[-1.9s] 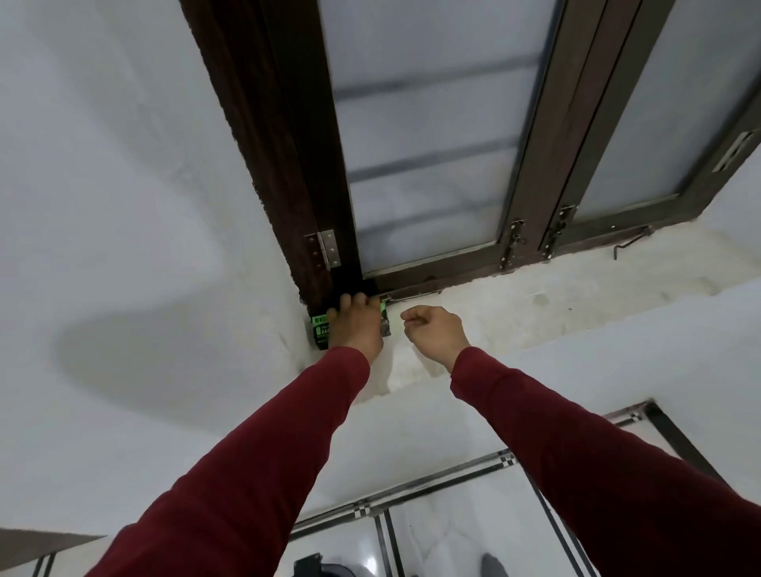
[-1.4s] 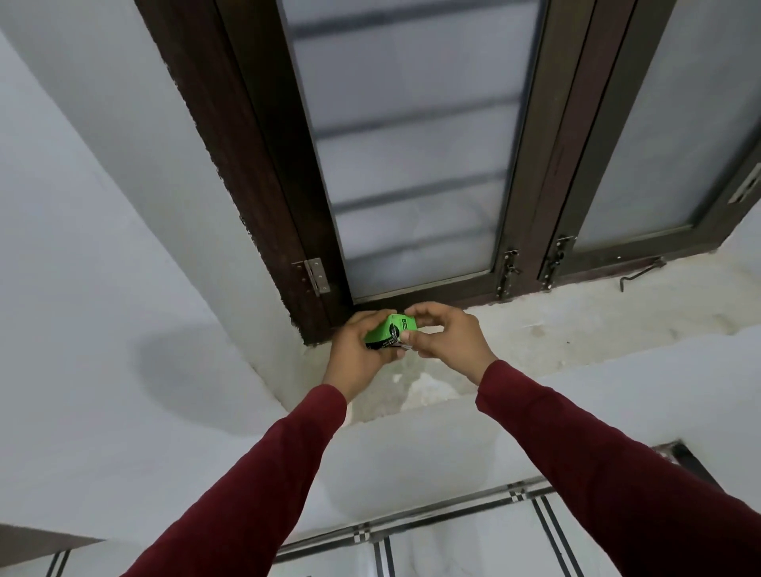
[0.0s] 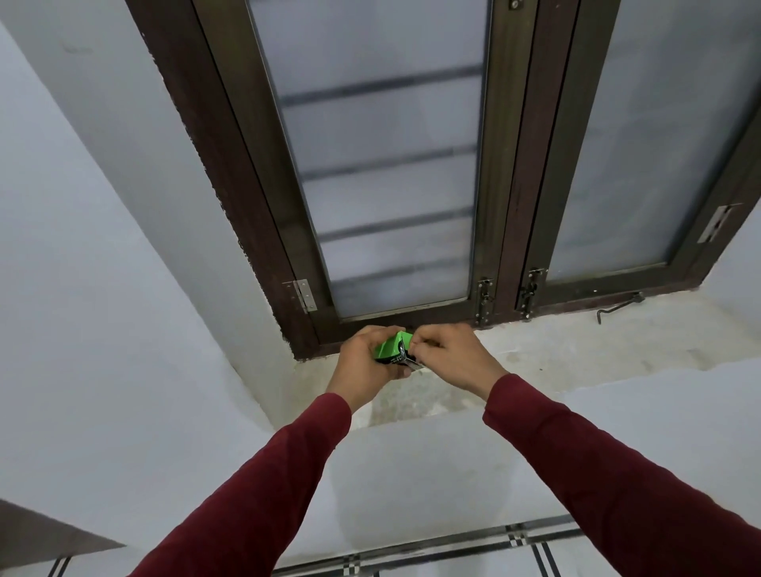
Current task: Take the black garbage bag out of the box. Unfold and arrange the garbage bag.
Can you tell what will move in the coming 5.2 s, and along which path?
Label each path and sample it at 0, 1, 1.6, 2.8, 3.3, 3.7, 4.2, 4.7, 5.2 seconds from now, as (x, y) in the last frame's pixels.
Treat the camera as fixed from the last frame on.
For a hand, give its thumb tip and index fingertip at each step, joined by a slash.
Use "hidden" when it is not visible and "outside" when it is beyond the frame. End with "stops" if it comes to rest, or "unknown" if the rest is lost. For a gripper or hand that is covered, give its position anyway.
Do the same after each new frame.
green and black garbage bag box: (396, 350) (392, 307) (371, 370) (339, 375) stops
roll of black garbage bags: hidden hidden (428, 342) (400, 366) (402, 366) (406, 364) (406, 370) (404, 370) (393, 371)
left hand: (408, 374)/(402, 332) (422, 330)/(444, 323) (393, 348)/(384, 326) (414, 377)/(425, 366) (419, 377)/(420, 357) (426, 373)/(427, 362) (421, 361)/(427, 360) (419, 371)/(423, 366) (419, 374)/(412, 358)
right hand: (417, 346)/(409, 356) (449, 344)/(434, 341) (436, 348)/(431, 348) (430, 350)/(452, 350) (423, 350)/(444, 357) (454, 363)/(434, 337) (436, 360)/(442, 348) (428, 362)/(445, 360) (426, 357)/(439, 367)

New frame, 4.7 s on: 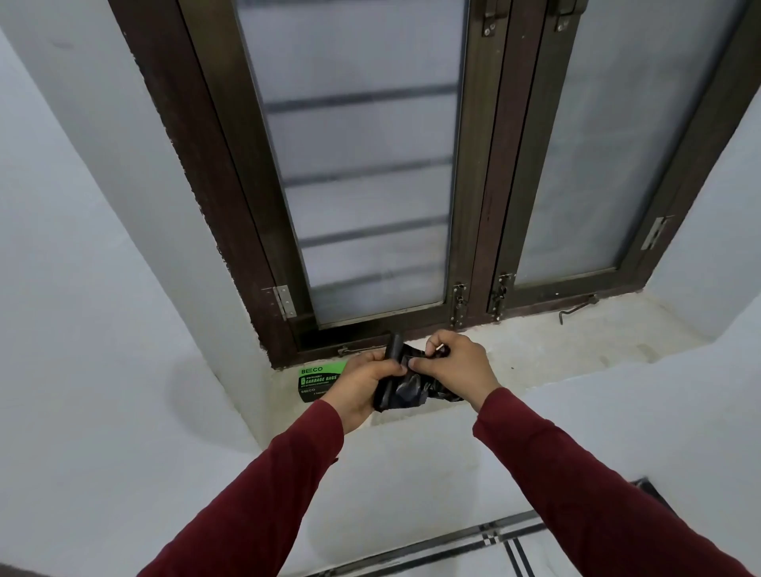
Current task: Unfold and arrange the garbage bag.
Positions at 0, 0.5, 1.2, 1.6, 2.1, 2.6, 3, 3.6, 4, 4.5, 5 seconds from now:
roll of black garbage bags: (388, 371) (377, 373) (373, 375) (371, 377) (375, 374) (381, 375) (376, 370) (384, 366) (377, 361) (385, 355) (397, 348)
black garbage bag: hidden hidden hidden hidden hidden (427, 385) (428, 385) (426, 383) (423, 363) (442, 344) (419, 363)
left hand: (403, 372)/(406, 367) (402, 375)/(394, 360) (389, 369)/(387, 359) (376, 360)/(387, 357) (392, 364)/(393, 357) (396, 367)/(396, 354) (389, 358)/(391, 341) (399, 358)/(403, 341) (391, 349)/(392, 338) (387, 350)/(375, 337) (398, 342)/(380, 335)
right hand: (411, 362)/(427, 360) (410, 357)/(421, 367) (402, 361)/(426, 360) (412, 366)/(428, 365) (405, 364)/(409, 365) (413, 363)/(421, 353) (411, 360)/(417, 358) (414, 363)/(410, 360) (431, 357)/(419, 347) (448, 375)/(433, 367) (415, 353)/(407, 352)

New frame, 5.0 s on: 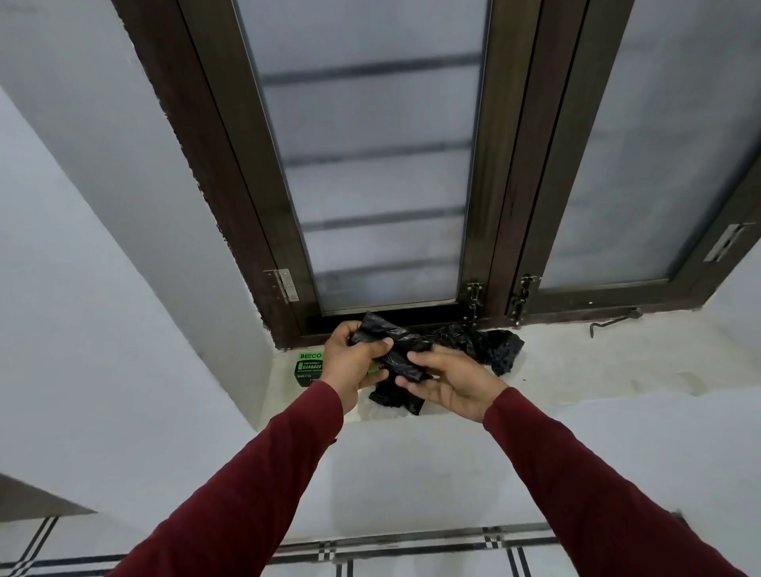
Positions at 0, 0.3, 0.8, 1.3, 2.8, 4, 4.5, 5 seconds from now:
green and black garbage bag box: (319, 368) (319, 368) (342, 370) (353, 361) (309, 361) (315, 346) (294, 356) (295, 364)
black garbage bag: (461, 345) (461, 345) (461, 345) (461, 345) (461, 345) (461, 345) (461, 345) (424, 359)
left hand: (392, 341)/(375, 331) (369, 342)/(375, 332) (354, 342)/(361, 341) (363, 339)/(359, 346) (306, 338)/(307, 328) (322, 356)/(311, 329) (307, 357)/(327, 336) (340, 398)/(347, 344)
right hand: (408, 355)/(402, 352) (422, 342)/(414, 343) (417, 353)/(408, 341) (423, 343)/(404, 334) (322, 322)/(318, 320) (318, 347)/(314, 313) (366, 363)/(358, 356) (368, 392)/(359, 388)

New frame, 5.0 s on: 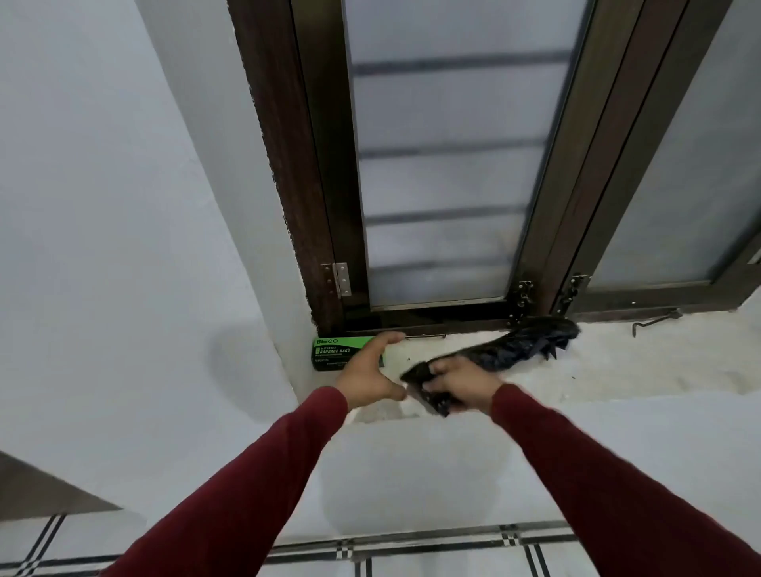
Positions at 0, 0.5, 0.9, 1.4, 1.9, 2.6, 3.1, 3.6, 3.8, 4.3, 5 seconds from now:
black garbage bag: (490, 355) (464, 382) (454, 472) outside outside hidden hidden hidden hidden hidden hidden
left hand: (404, 393)/(406, 339) (422, 332)/(422, 336) (407, 438)/(416, 429) (319, 574)/(318, 549) outside outside outside outside outside outside outside
right hand: (429, 388)/(419, 384) (443, 390)/(419, 393) (429, 395)/(423, 392) (350, 541)/(385, 532) outside outside outside outside outside outside outside

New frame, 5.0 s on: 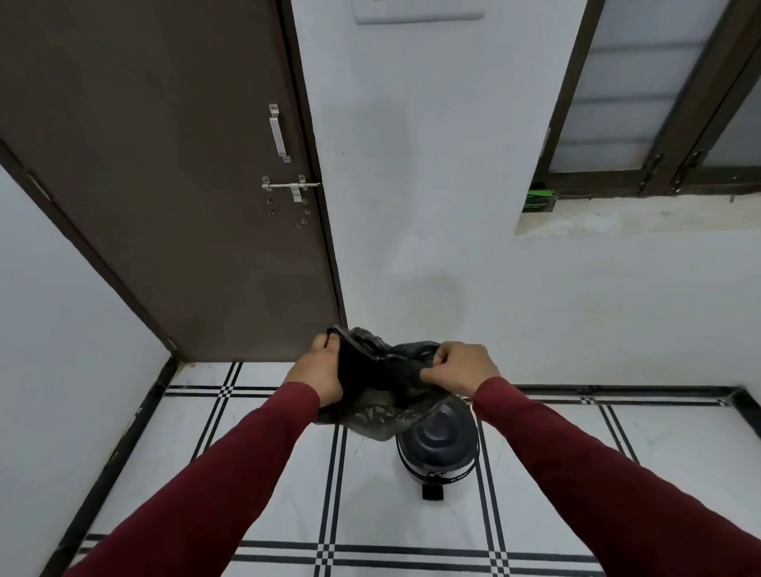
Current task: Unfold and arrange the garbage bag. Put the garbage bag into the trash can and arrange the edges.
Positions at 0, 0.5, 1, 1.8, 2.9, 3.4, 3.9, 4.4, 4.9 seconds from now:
black garbage bag: (380, 383) (396, 368) (404, 364) (440, 344) (436, 427) (435, 419) (433, 414) stops
left hand: (330, 384)/(330, 333) (331, 378)/(338, 324) (352, 374)/(349, 321) (409, 364)/(408, 326) (420, 427)/(425, 408) (404, 424)/(413, 396) (396, 407)/(411, 396) (390, 422)/(398, 417) (401, 415)/(400, 420)
right hand: (426, 376)/(437, 371) (461, 379)/(456, 373) (457, 357)/(452, 357) (472, 345)/(471, 329) (453, 426)/(452, 420) (467, 417)/(464, 406) (468, 405)/(460, 408) (473, 418)/(472, 415) (467, 416)/(470, 425)

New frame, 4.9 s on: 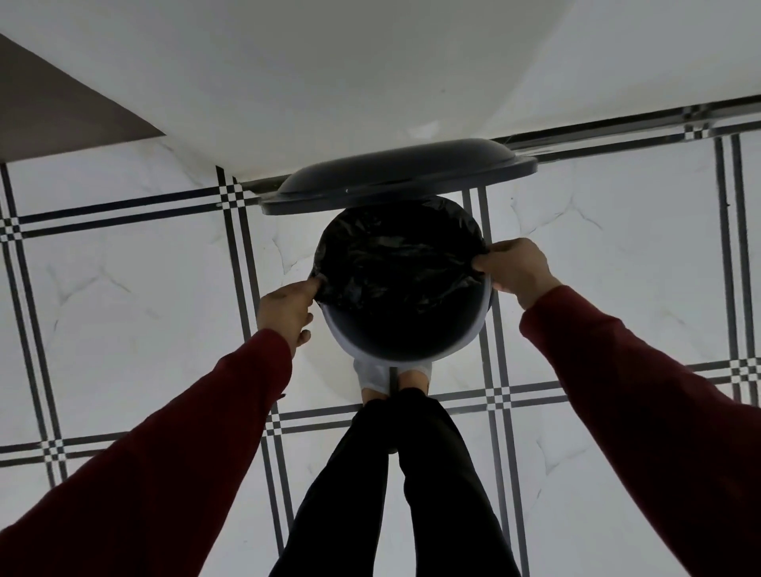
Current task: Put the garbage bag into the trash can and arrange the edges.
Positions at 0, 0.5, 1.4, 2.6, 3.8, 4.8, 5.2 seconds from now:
black garbage bag: (401, 262) (402, 280) stops
left hand: (321, 282)/(321, 289) (368, 353)/(318, 274) (359, 359)/(350, 343) (371, 364)/(376, 362) (320, 305)/(327, 303) (324, 303)/(336, 303) (332, 307)/(337, 303)
right hand: (478, 263)/(482, 273) (498, 281)/(495, 260) (483, 314)/(485, 292) (491, 324)/(479, 306) (483, 294)/(481, 290) (483, 280)/(471, 289) (490, 288)/(480, 291)

